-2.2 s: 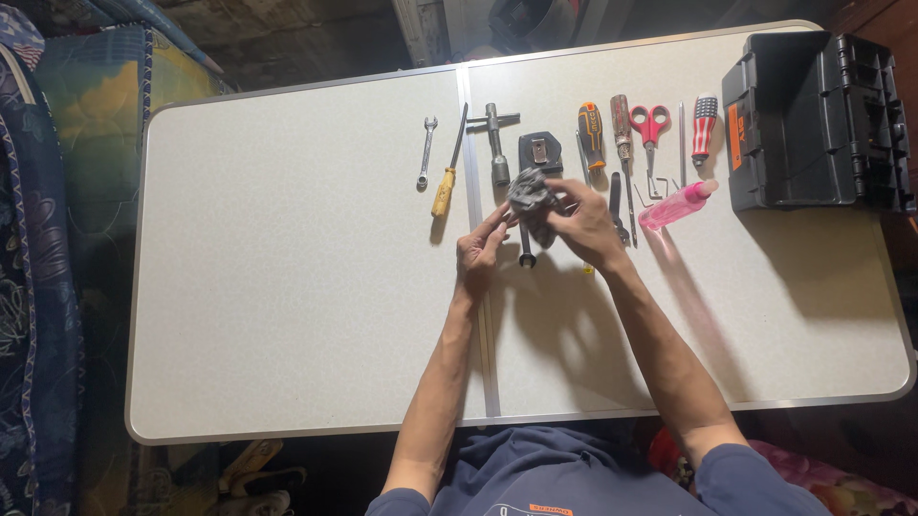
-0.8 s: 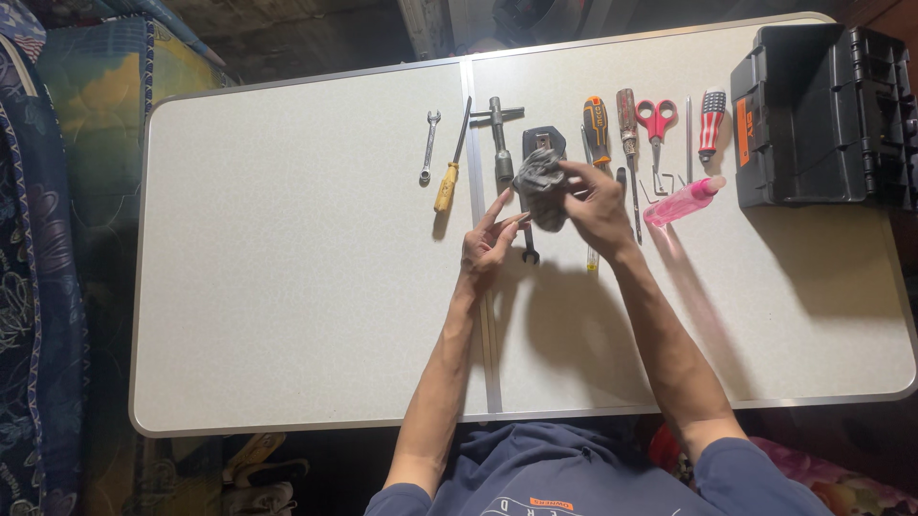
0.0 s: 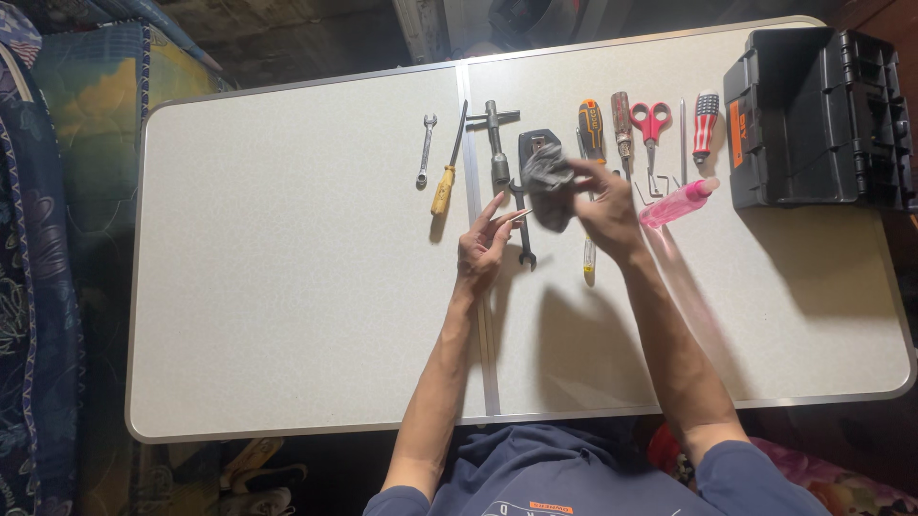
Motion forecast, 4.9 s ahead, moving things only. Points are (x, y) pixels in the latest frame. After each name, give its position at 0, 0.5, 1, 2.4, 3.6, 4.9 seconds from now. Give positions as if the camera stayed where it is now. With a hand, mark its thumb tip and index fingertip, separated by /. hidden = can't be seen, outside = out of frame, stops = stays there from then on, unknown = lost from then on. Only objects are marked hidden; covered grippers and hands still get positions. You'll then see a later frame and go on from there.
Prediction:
grey cleaning rag: (549, 183) (557, 187) (546, 194) (509, 218) (526, 247) (511, 261)
small thin metal tool bit: (521, 214) (523, 213) (513, 211) (500, 245) (484, 223) (500, 225)
left hand: (508, 225)/(502, 193) (509, 226)/(504, 194) (496, 222)/(492, 194) (484, 216)/(487, 200) (465, 200)/(471, 177) (487, 209)/(488, 202)
right hand: (563, 194)/(562, 162) (576, 193)/(566, 168) (559, 195)/(553, 178) (536, 226)/(521, 202) (544, 250)/(529, 221) (532, 258)/(510, 248)

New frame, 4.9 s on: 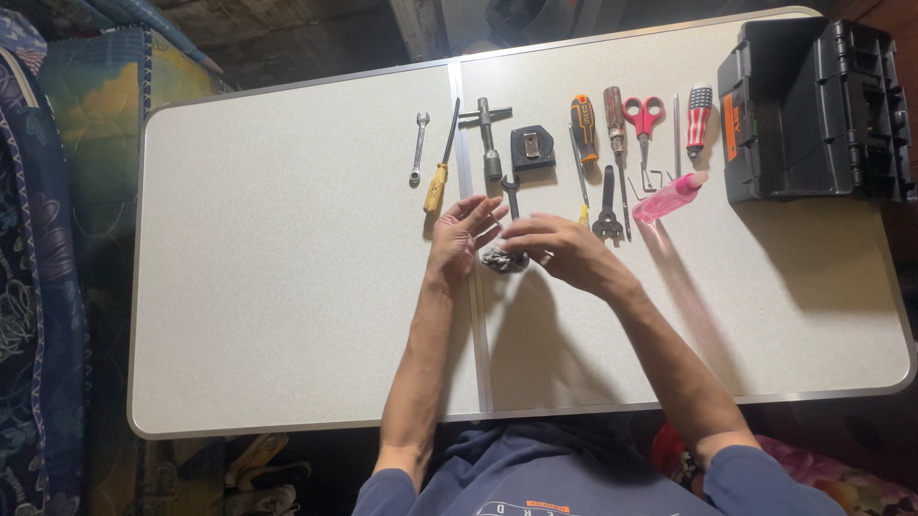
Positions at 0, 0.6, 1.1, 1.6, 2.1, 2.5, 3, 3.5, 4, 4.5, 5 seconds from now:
grey cleaning rag: (505, 258) (505, 243) (509, 241) (503, 244) (501, 239) (511, 236) (501, 245) (505, 254) (518, 255) (520, 246) (528, 244)
right hand: (526, 255)/(504, 245) (532, 242)/(511, 229) (531, 242)/(513, 229) (528, 241)/(507, 231) (523, 241)/(502, 221) (532, 239)/(516, 218) (524, 245)/(503, 230) (529, 257)/(509, 232) (534, 261)/(514, 232) (537, 252)/(522, 224) (542, 251)/(528, 220)

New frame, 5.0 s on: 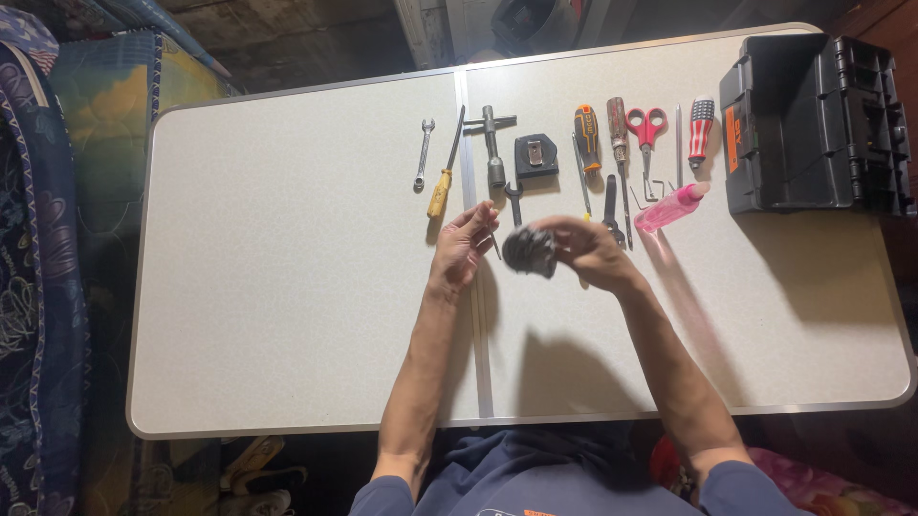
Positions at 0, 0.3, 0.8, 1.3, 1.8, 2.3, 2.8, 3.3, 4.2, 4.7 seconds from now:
grey cleaning rag: (529, 251) (512, 239) (525, 223) (561, 192) (554, 186) (552, 165) (549, 165) (546, 165) (505, 227) (503, 215)
small thin metal tool bit: (495, 244) (499, 238) (506, 228) (513, 218) (496, 214) (506, 220) (506, 216) (508, 223) hidden hidden
left hand: (484, 208)/(491, 206) (494, 213)/(497, 204) (506, 229)/(518, 212) (501, 234)/(506, 230) (486, 228)/(494, 221) (496, 234)/(505, 229) stops
right hand: (543, 258)/(530, 227) (526, 248)/(517, 220) (531, 233)/(531, 203) (559, 202)/(571, 177) (550, 198)/(561, 167) (554, 185)/(559, 156) (557, 185)/(558, 154) (558, 180)/(562, 152) (522, 237)/(517, 208) (514, 232)/(513, 199)

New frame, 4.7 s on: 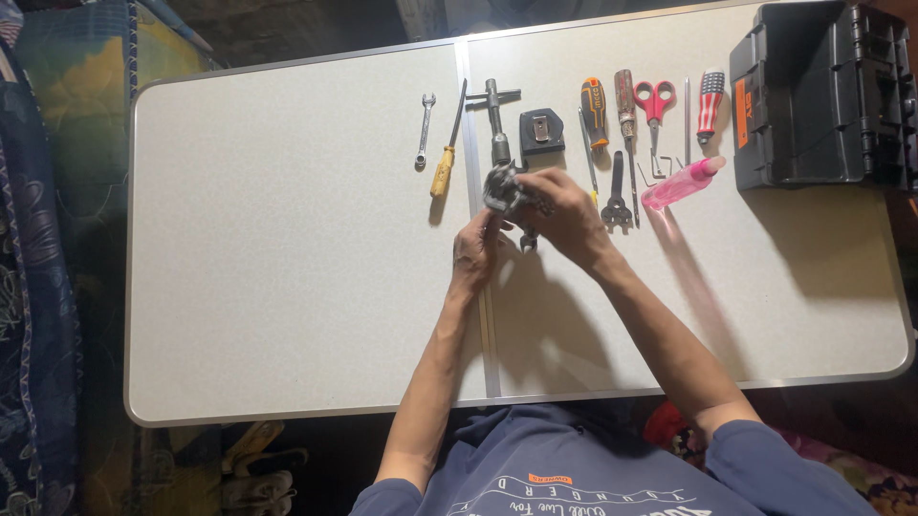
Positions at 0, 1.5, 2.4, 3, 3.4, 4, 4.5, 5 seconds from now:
grey cleaning rag: (506, 193) (513, 204) (511, 200) (527, 179) (510, 205) (516, 199) (519, 194) (526, 188)
left hand: (499, 215)/(508, 209) (505, 228)/(507, 199) (504, 221)/(508, 204) (498, 228)/(501, 195) (495, 232)/(506, 204) (490, 212)/(493, 195) (493, 218)/(499, 201) (509, 221)/(516, 211)
right hand: (517, 212)/(517, 178) (527, 221)/(526, 190) (528, 216)/(529, 184) (538, 197)/(536, 163) (530, 217)/(525, 184) (531, 212)/(527, 181) (529, 205)/(529, 172) (537, 210)/(534, 177)

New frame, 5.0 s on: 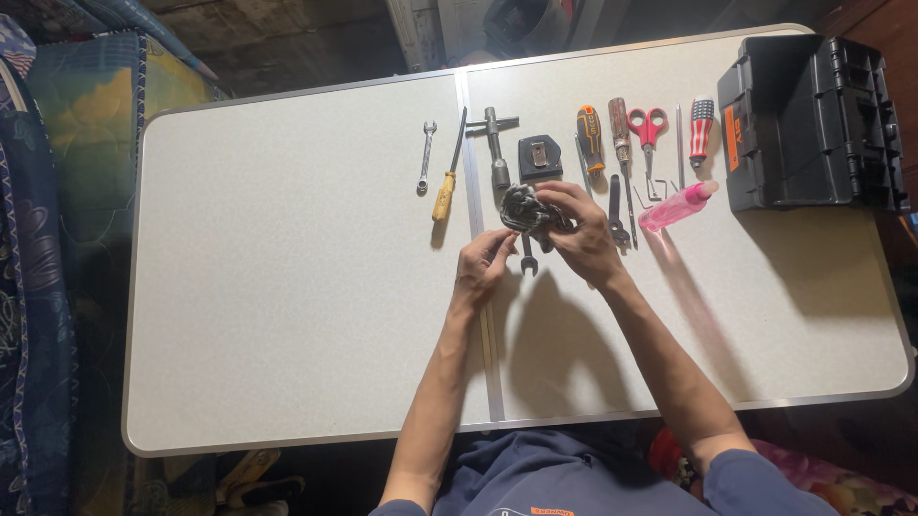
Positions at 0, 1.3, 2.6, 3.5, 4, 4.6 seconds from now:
grey cleaning rag: (525, 211) (553, 189) (545, 178) (524, 213) (513, 236) (520, 208)
right hand: (536, 232)/(533, 200) (568, 200)/(562, 176) (556, 193)/(556, 167) (532, 229)/(528, 195) (524, 245)/(521, 214) (527, 227)/(527, 192)

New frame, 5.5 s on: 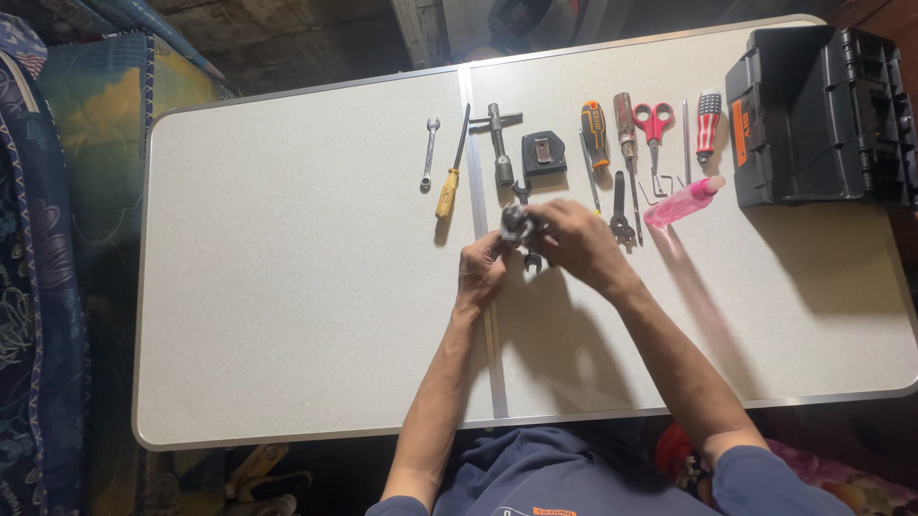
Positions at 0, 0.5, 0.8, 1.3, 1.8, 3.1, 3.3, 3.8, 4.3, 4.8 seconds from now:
grey cleaning rag: (519, 226) (517, 224) (551, 188) (544, 186) (535, 195) (553, 162) (527, 202) (535, 203) (521, 216) (514, 217)
right hand: (533, 236)/(527, 208) (528, 235)/(526, 204) (556, 209)/(563, 174) (545, 207)/(553, 173) (542, 216)/(547, 179) (563, 179)/(567, 151) (546, 209)/(540, 181) (555, 216)/(547, 186) (547, 222)/(539, 195) (533, 225)/(526, 196)

